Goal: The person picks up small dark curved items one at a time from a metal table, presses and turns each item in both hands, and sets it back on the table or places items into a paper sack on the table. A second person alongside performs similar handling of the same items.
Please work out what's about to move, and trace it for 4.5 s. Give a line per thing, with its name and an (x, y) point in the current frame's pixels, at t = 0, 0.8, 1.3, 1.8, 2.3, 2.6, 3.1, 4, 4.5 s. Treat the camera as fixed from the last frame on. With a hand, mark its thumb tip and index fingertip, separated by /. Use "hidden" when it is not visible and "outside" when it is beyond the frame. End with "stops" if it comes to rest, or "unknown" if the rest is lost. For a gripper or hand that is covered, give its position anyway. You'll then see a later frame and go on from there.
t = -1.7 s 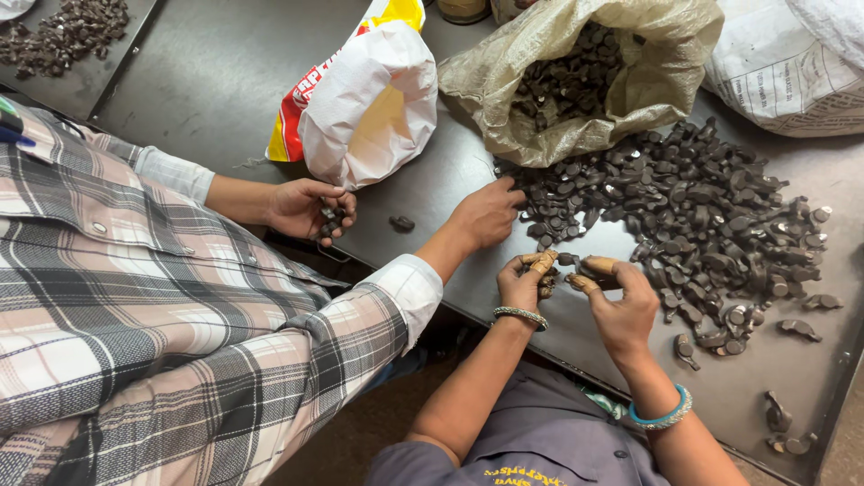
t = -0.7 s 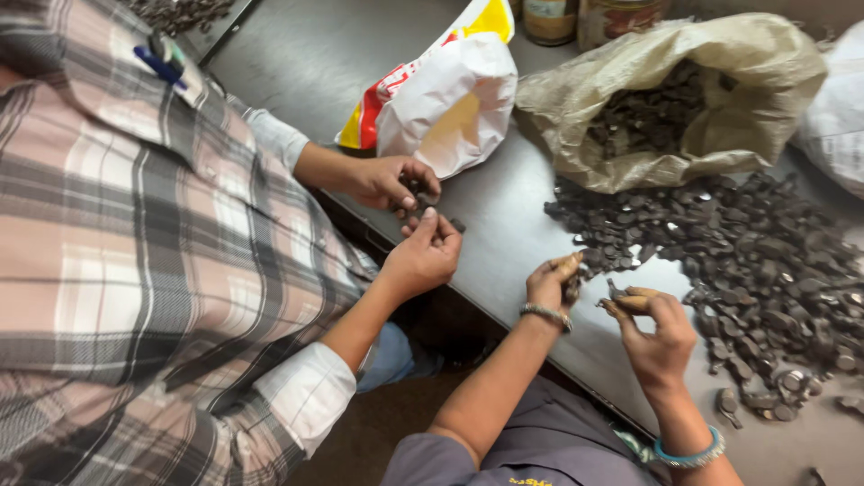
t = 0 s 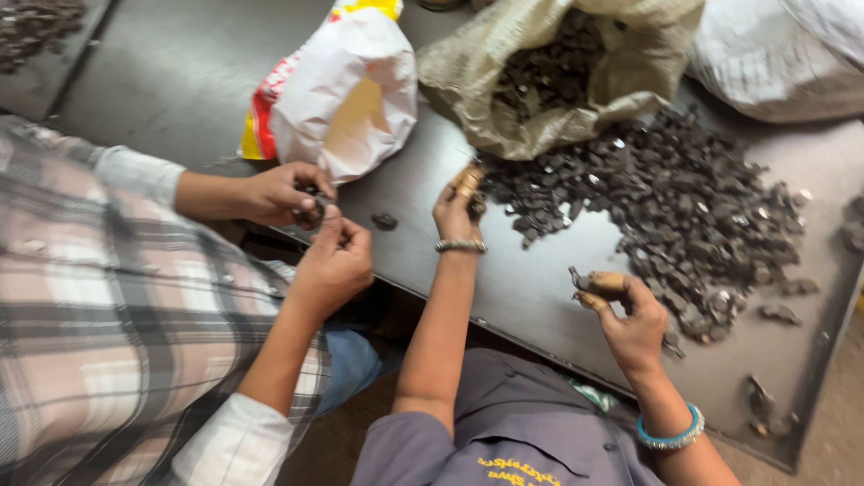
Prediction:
small dark curved item: (585, 282) (614, 299) (615, 305) (604, 302) (592, 295) (574, 268) hidden hidden hidden
small dark curved item: hidden hidden hidden hidden hidden (636, 241) (604, 291) (634, 305) (644, 301)
left hand: (472, 170)/(467, 158) (590, 287)/(585, 283) (593, 284)/(586, 280) (588, 280)/(579, 278) (587, 269)/(589, 283) (574, 242)/(581, 246) (537, 228)/(534, 215) (602, 277)/(606, 271) (622, 298)/(623, 282)
right hand: (592, 296)/(600, 284) (632, 305)/(623, 297) (639, 297)/(630, 304) (627, 294)/(621, 301) (626, 290)/(619, 296) (637, 257)/(642, 225) (603, 304)/(615, 277) (632, 317)/(663, 297) (636, 311)/(663, 296)

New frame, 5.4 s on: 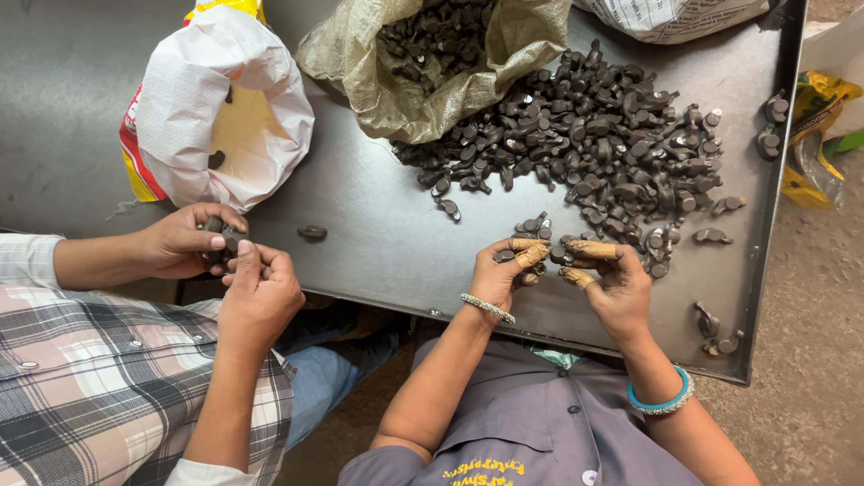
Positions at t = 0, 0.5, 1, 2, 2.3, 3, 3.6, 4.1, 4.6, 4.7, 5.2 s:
small dark curved item: (560, 254) (556, 256) (416, 227) hidden hidden hidden hidden hidden hidden hidden hidden
handful of small dark curved items: hidden hidden hidden (452, 236) (481, 250) (527, 282) (521, 282) (496, 268) (525, 270) (526, 271) (518, 274)
left hand: (533, 252)/(534, 245) (530, 254)/(532, 251) (420, 192)/(425, 192) (441, 205)/(459, 204) (476, 223)/(488, 221) (533, 262)/(530, 262) (519, 246)/(537, 261) (507, 236)/(510, 217) (530, 243)/(537, 233) (531, 245)/(537, 237) (523, 244)/(531, 237)
right hand: (576, 273)/(589, 249) (578, 268)/(586, 250) (536, 261)/(537, 238) (539, 275)/(534, 253) (518, 266)/(507, 251) (571, 259)/(571, 244) (554, 284)/(553, 269) (533, 242)/(548, 210) (598, 259)/(585, 236) (603, 271)/(592, 241) (598, 271)/(596, 241)

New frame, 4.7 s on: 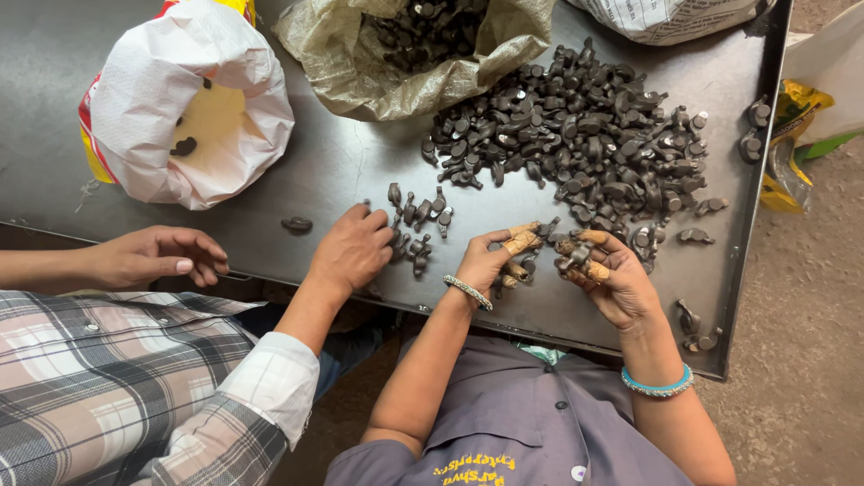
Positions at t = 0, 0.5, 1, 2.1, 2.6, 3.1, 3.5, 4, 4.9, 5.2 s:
handful of small dark curved items: (518, 267) (510, 269) (509, 267) (491, 284) (504, 279) (510, 282) (519, 285) (521, 283) (496, 265) (510, 268)
left hand: (524, 242)/(530, 233) (516, 240)/(523, 233) (516, 239)/(525, 234) (508, 264)/(518, 263) (523, 248)/(531, 246) (526, 249)/(531, 263) (534, 254)/(547, 265) (532, 252)/(544, 261) (497, 233)/(509, 232) (515, 236)/(530, 241)
right hand: (596, 267)/(585, 239) (590, 267)/(589, 238) (599, 258)/(594, 245) (545, 238)/(550, 216) (583, 266)/(588, 227) (575, 268)/(573, 241) (577, 259)/(570, 244) (585, 246)/(572, 249) (565, 253)/(560, 231) (582, 259)/(590, 239)

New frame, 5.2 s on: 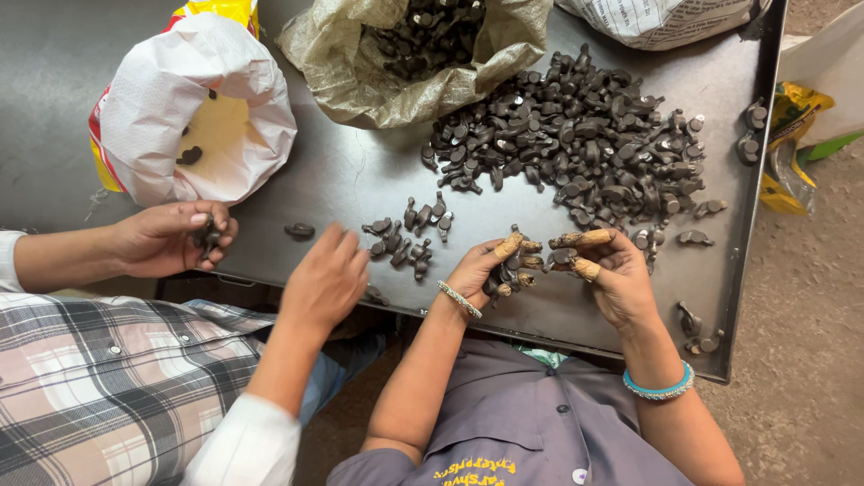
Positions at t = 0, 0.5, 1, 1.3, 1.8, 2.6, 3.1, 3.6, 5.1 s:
handful of small dark curved items: (508, 273) (508, 273) (512, 275) (518, 277) (514, 280) (455, 128) hidden hidden hidden
small dark curved item: hidden hidden hidden hidden hidden (529, 243) (547, 250) (556, 258) hidden
left hand: (512, 240)/(528, 245) (509, 236)/(531, 245) (515, 240)/(536, 248) (518, 246)/(537, 253) (518, 248)/(539, 248) (484, 120)/(472, 99) (529, 247)/(530, 237) (538, 251)/(529, 258) (524, 251)/(512, 234)
right hand: (579, 263)/(587, 243) (576, 260)/(572, 245) (585, 252)/(573, 248) (585, 252)/(574, 253) (569, 257)/(558, 264) (530, 254)/(536, 234) (566, 253)/(557, 235) (577, 244)/(565, 253) (562, 256)/(566, 237)

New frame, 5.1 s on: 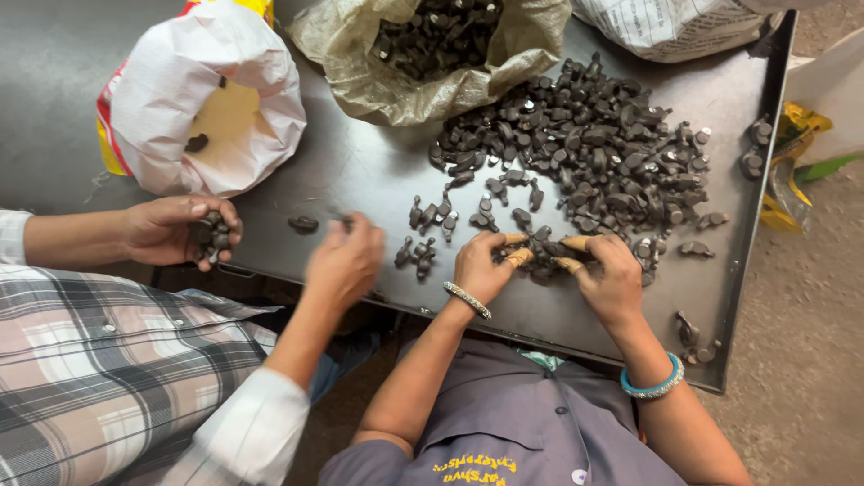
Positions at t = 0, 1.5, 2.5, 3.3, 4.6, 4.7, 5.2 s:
small dark curved item: (551, 251) (557, 274) hidden hidden hidden hidden hidden
small dark curved item: hidden hidden hidden (567, 256) (560, 259) (558, 259) (541, 256)
left hand: (528, 254)/(517, 237) (539, 272)/(540, 272) (276, 95)/(286, 84) (497, 211)/(500, 210) (529, 253)/(537, 263) (528, 249)/(539, 261) (518, 243)/(522, 236)
right hand: (566, 262)/(571, 243) (577, 283)/(580, 265) (542, 291)/(526, 282) (588, 267)/(601, 253) (584, 264)/(581, 256) (585, 262)/(580, 256) (562, 271)/(558, 249)

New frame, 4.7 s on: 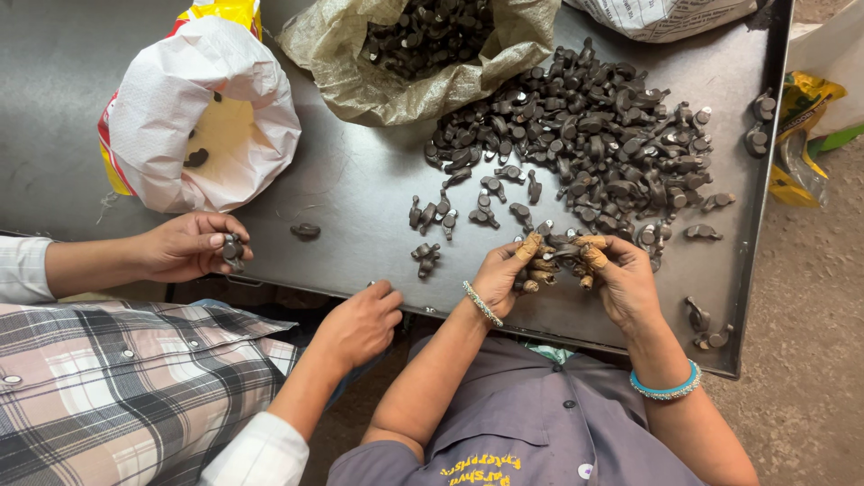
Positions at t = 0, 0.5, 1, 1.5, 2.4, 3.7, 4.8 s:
small dark curved item: (563, 248) (545, 247) hidden hidden hidden hidden hidden
small dark curved item: hidden hidden (553, 278) (564, 263) (562, 260) (286, 165) hidden
left hand: (532, 241)/(544, 251) (521, 235)/(526, 228) (512, 264)/(507, 245) (524, 241)/(526, 234) (538, 258)/(545, 259) (223, 256)/(229, 263) (553, 264)/(546, 262)
right hand: (590, 250)/(585, 244) (567, 260)/(562, 238) (561, 289)/(551, 268) (581, 271)/(589, 252) (584, 259)/(580, 244) (566, 272)/(544, 262) (589, 255)/(592, 242)

